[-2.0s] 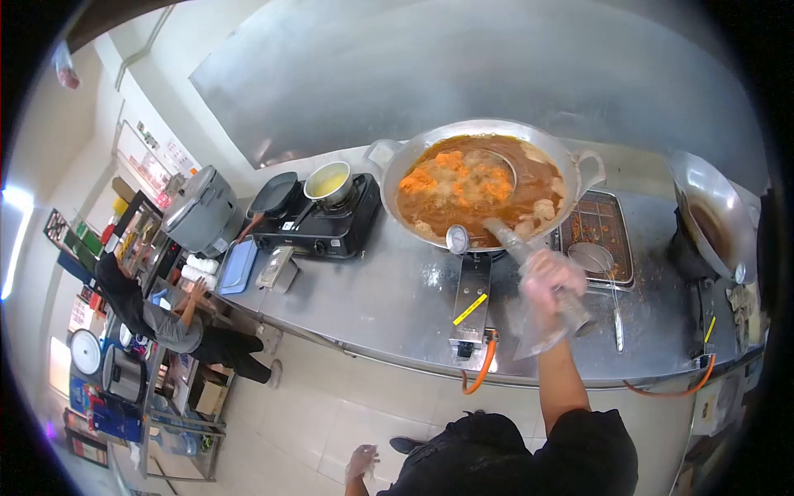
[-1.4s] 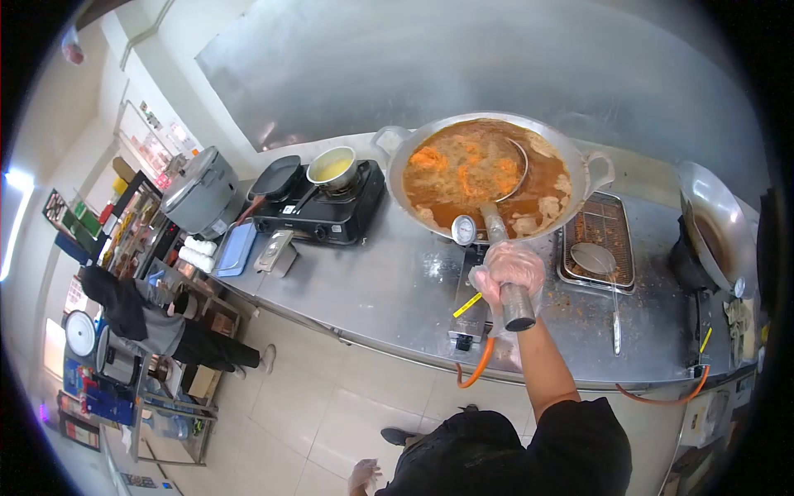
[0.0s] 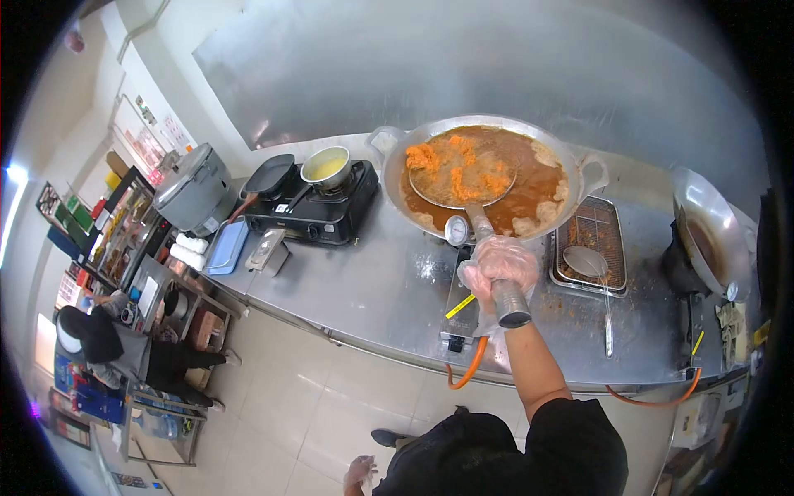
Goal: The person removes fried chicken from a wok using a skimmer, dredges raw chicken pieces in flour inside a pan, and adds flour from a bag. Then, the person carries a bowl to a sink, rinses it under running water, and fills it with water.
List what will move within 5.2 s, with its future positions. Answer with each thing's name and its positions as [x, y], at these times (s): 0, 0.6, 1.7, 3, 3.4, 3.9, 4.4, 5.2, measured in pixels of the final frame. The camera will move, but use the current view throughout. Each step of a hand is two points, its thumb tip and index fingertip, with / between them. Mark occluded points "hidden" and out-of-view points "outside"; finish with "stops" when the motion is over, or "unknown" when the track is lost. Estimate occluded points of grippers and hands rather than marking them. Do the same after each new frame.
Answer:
large long-handled metal skimmer: [476, 218] [484, 227] [480, 195] [666, 171] [663, 214] [634, 262] [621, 257] [621, 257]
batch of fried chicken pieces: [459, 167] [455, 165] [456, 144] [645, 120] [648, 172] [619, 222] [600, 217] [600, 217]
fine-mesh strainer with wire handle: [586, 262] [586, 262] [586, 262] [586, 262] [586, 262] [586, 262] [586, 262] [638, 133]
left hand: [372, 456]/[372, 459] [416, 398]/[415, 394] [528, 290]/[539, 281] [715, 257]/[712, 246] [698, 271]/[697, 268] [648, 348]/[642, 342] [528, 421]/[525, 419] [449, 362]/[448, 363]
right hand: [472, 265]/[492, 280] [572, 285]/[543, 274] [505, 324]/[510, 302] [719, 280]/[716, 273] [702, 290]/[699, 285] [671, 321]/[663, 325] [612, 339]/[622, 330] [672, 226]/[673, 227]

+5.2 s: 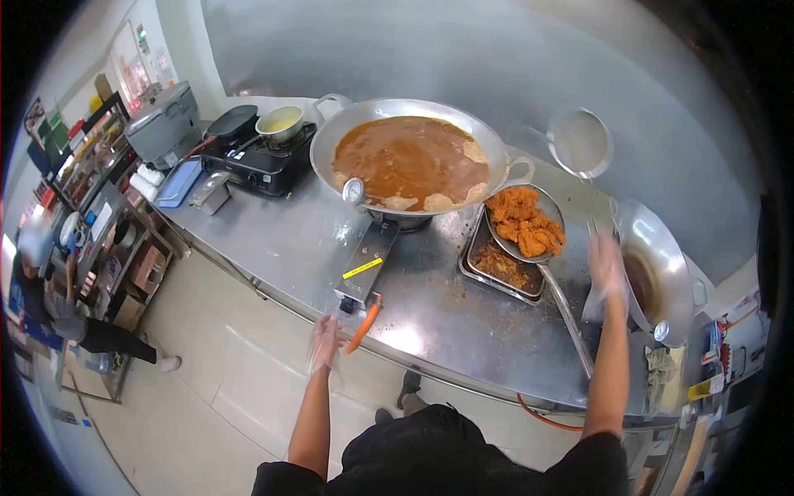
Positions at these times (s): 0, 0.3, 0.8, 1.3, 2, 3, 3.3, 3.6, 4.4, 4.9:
fine-mesh strainer with wire handle: [579, 144] [467, 108] [435, 131] [364, 167] [360, 165] [547, 187] [524, 268] [525, 268] [541, 231] [496, 129]
left hand: [332, 317]/[335, 319] [345, 303]/[353, 310] [346, 303]/[354, 308] [332, 324]/[337, 330] [302, 394]/[304, 400] [333, 420]/[331, 424] [340, 426]/[334, 429] [344, 423]/[339, 425] [317, 433]/[314, 435] [312, 394]/[312, 396]
right hand: [593, 240]/[596, 243] [526, 128]/[527, 131] [456, 145]/[459, 151] [426, 173]/[438, 176] [421, 203]/[435, 201] [611, 275]/[613, 280] [586, 317]/[586, 316] [585, 315]/[585, 311] [590, 300]/[590, 306] [562, 169]/[570, 178]

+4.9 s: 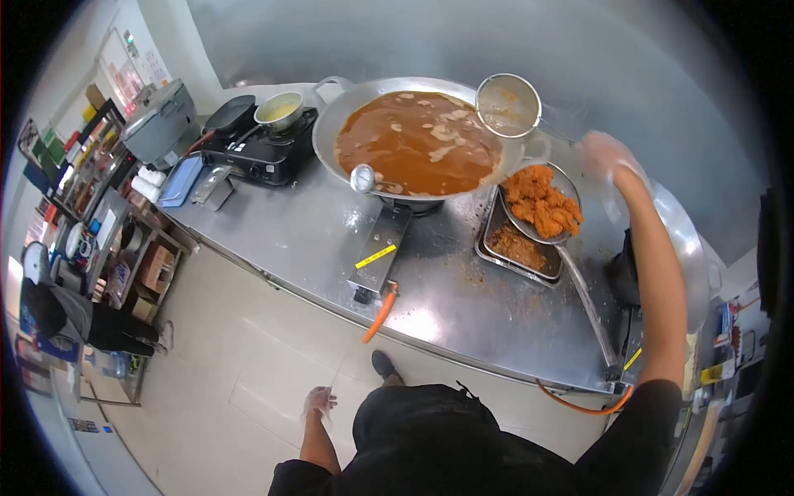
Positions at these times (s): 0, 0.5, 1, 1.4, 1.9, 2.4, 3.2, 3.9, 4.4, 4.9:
fine-mesh strainer with wire handle: [509, 105] [460, 113] [404, 131] [348, 153] [356, 145] [384, 130] [546, 234] [583, 169] [476, 82] [420, 108]
left hand: [330, 387]/[330, 388] [305, 366]/[307, 371] [314, 368]/[314, 369] [314, 355]/[315, 360] [326, 354]/[326, 359] [324, 358]/[321, 362] [343, 383]/[344, 385] [332, 391]/[336, 391] [324, 360]/[325, 362] [314, 370]/[315, 370]
right hand: [583, 149]/[591, 158] [492, 130]/[495, 127] [447, 153]/[461, 155] [426, 166]/[445, 168] [447, 178]/[470, 184] [466, 186]/[484, 204] [598, 313]/[599, 315] [611, 266]/[610, 282] [530, 109]/[538, 110] [429, 143]/[442, 146]

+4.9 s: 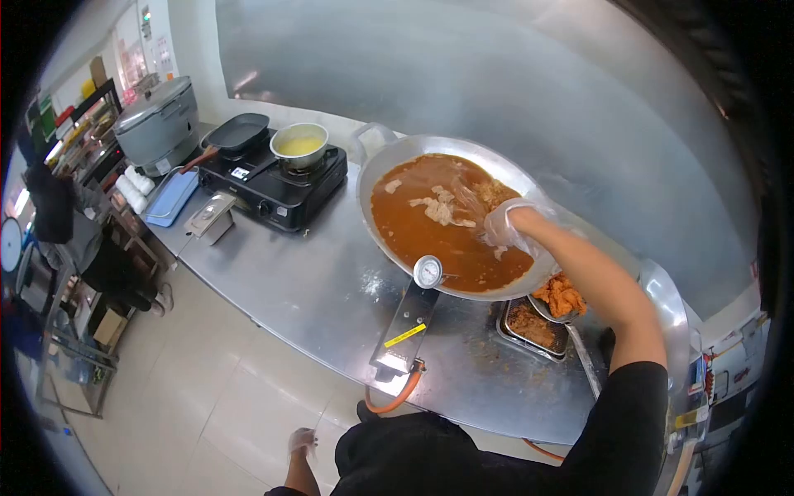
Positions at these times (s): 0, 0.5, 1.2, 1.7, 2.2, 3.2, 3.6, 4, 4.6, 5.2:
fine-mesh strainer with wire handle: [486, 195] [414, 229] [495, 181] [507, 208] [411, 210] [503, 158] [488, 173] [449, 206] [436, 230] [546, 187]
left hand: [314, 429]/[313, 429] [309, 399]/[312, 401] [321, 416]/[319, 417] [317, 426]/[315, 427] [321, 427]/[321, 430] [329, 410]/[327, 412] [315, 419]/[315, 420] [323, 415]/[323, 417] [322, 413]/[321, 417] [321, 401]/[319, 406]
right hand: [492, 236]/[501, 239] [508, 269]/[525, 276] [562, 227]/[567, 230] [535, 226]/[536, 225] [467, 225]/[486, 230] [557, 190]/[561, 191] [527, 204]/[531, 204] [493, 230]/[506, 234] [531, 270]/[544, 273] [586, 216]/[586, 213]

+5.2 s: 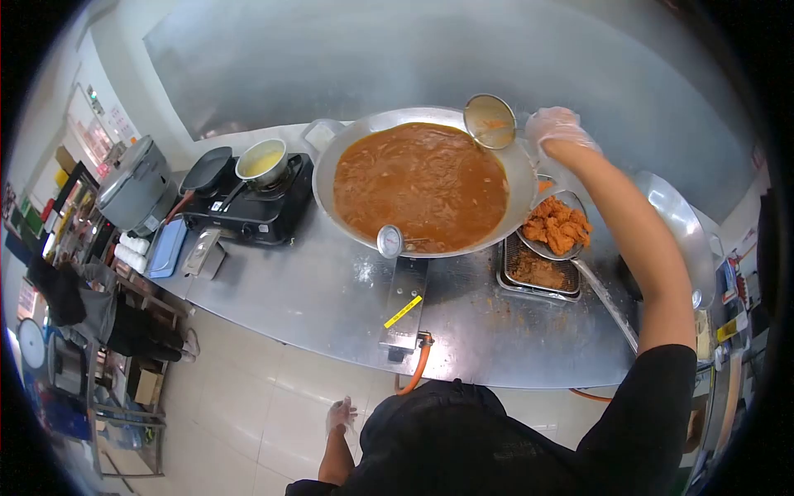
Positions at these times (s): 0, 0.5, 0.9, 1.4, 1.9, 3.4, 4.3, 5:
fine-mesh strainer with wire handle: [490, 122] [472, 156] [392, 204] [393, 208] [412, 202] [575, 264] [457, 111] [427, 159]
left hand: [347, 397]/[349, 403] [353, 415]/[354, 421] [341, 406]/[337, 409] [354, 405]/[356, 407] [349, 406]/[347, 408] [388, 451]/[384, 451] [379, 359]/[390, 360] [391, 352]/[403, 359]
right hand: [542, 137]/[543, 135] [472, 192]/[477, 189] [478, 224]/[496, 225] [498, 239]/[517, 245] [519, 241]/[527, 244] [628, 322]/[625, 321] [527, 127]/[531, 129] [451, 199]/[461, 200]

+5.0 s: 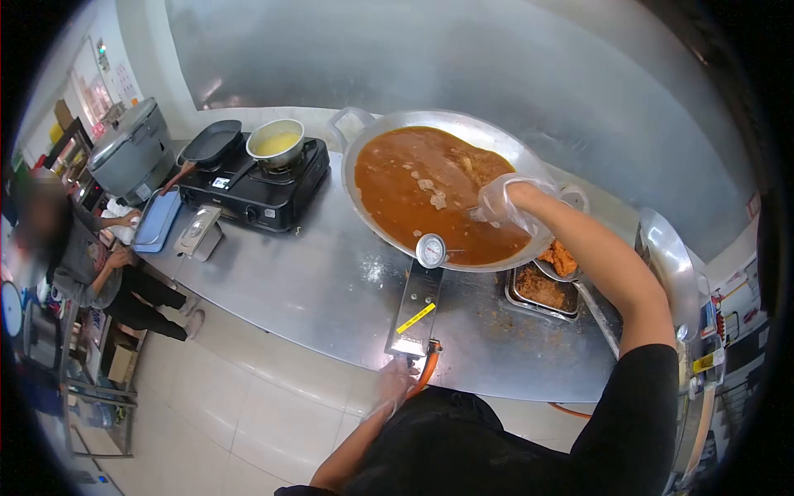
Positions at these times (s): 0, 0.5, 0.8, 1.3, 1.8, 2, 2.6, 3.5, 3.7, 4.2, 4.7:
fine-mesh strainer with wire handle: [469, 170] [417, 211] [441, 211] [545, 157] [468, 221] [453, 222] [450, 219] [516, 186] [591, 182] [585, 294] [637, 236]
left hand: [403, 358]/[413, 365] [404, 357]/[414, 362] [404, 357]/[413, 363] [404, 358]/[412, 362] [407, 360]/[413, 364] [408, 360]/[414, 366] [407, 359]/[416, 365] [411, 369]/[408, 367] [389, 375]/[386, 373] [378, 444]/[373, 441] [353, 448]/[351, 446]
right hand: [488, 214]/[494, 216] [516, 249]/[532, 254] [549, 249]/[559, 261] [569, 174]/[570, 171] [511, 204]/[510, 200] [516, 225]/[523, 224] [553, 247]/[559, 248] [607, 244]/[605, 239] [654, 265]/[654, 263] [629, 356]/[627, 339] [652, 318]/[650, 311]

